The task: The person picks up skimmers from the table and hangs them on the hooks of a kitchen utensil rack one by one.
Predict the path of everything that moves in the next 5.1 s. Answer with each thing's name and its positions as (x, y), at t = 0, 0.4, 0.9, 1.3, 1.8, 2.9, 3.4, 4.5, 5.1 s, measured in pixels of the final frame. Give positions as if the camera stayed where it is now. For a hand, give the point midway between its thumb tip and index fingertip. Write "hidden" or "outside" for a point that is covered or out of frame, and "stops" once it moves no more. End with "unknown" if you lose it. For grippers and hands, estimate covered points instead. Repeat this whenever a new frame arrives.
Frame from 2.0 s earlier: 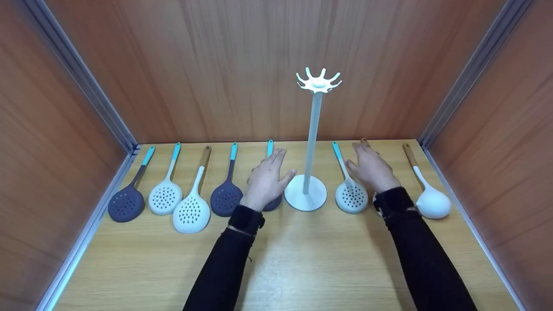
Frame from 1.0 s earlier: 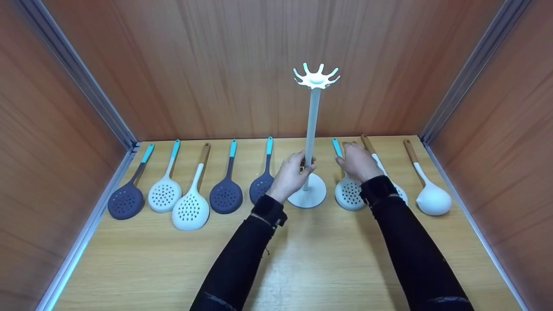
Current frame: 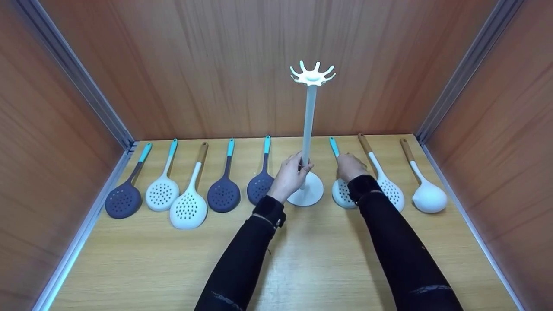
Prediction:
light gray skimmer with turquoise handle: (341, 176) (342, 175) (341, 173) (341, 167) (341, 159) (341, 148) (341, 143) (340, 131) (341, 123)
right hand: (338, 171) (340, 172) (338, 169) (339, 162) (336, 156) (335, 143) (336, 137) (335, 127) (338, 121)

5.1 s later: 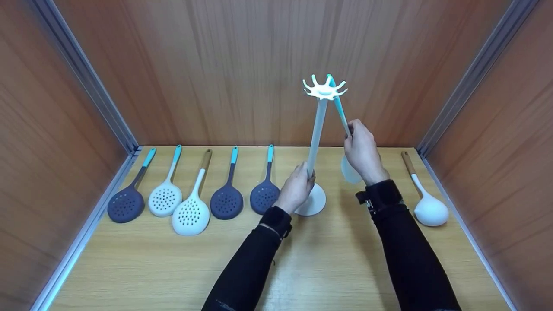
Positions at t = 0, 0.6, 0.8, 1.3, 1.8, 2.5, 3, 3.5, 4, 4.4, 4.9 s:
light gray skimmer with turquoise handle: (348, 136) (350, 132) (350, 131) (349, 129) (349, 129) (349, 130) (348, 131) (344, 132) (339, 133) (334, 134) (330, 136)
right hand: (344, 133) (345, 130) (345, 128) (345, 127) (345, 126) (344, 127) (344, 129) (340, 131) (335, 133) (331, 134) (326, 135)

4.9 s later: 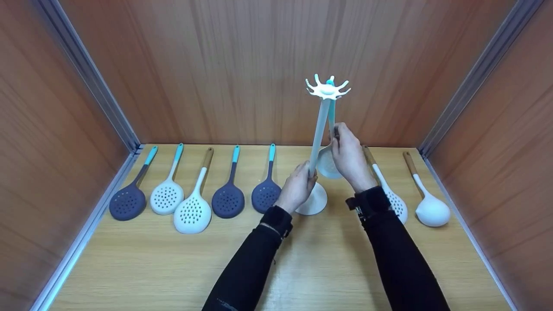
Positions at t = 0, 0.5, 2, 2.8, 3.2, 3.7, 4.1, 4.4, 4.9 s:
right hand: (328, 135) (325, 135) (330, 136) (345, 142) (354, 146) (360, 151) (365, 154) (367, 157) (372, 163)

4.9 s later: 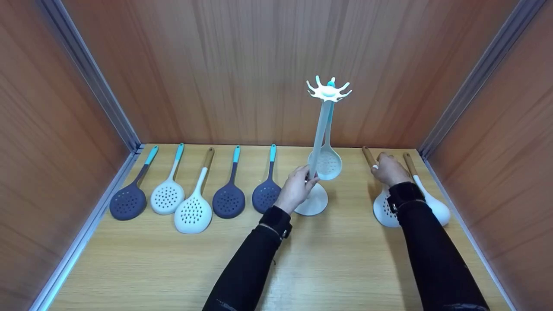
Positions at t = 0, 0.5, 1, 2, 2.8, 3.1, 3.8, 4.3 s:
white skimmer with wooden handle: (383, 183) (383, 183) (383, 183) (383, 183) (383, 181) (383, 179) (382, 174) (382, 171)
right hand: (372, 164) (376, 170) (379, 178) (377, 179) (376, 176) (377, 173) (374, 170) (375, 167)

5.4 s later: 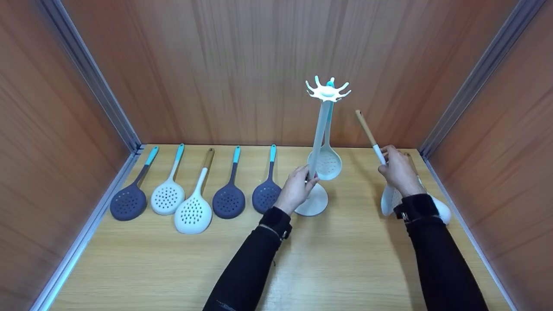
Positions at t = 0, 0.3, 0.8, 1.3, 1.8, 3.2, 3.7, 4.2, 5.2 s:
white skimmer with wooden handle: (384, 162) (384, 160) (383, 157) (382, 154) (381, 150) (378, 143) (377, 140) (375, 138) (371, 138)
right hand: (377, 159) (378, 158) (378, 155) (377, 152) (376, 149) (372, 143) (372, 141) stops

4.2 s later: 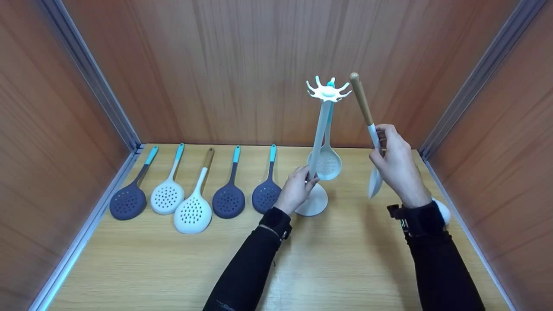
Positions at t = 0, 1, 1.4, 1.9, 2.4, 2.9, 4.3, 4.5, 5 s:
white skimmer with wooden handle: (375, 138) (371, 138) (370, 139) (368, 141) (363, 142) (359, 142) (345, 140) stops
right hand: (372, 140) (368, 140) (368, 141) (364, 142) (359, 143) (355, 144) (343, 145) (346, 145) (356, 146)

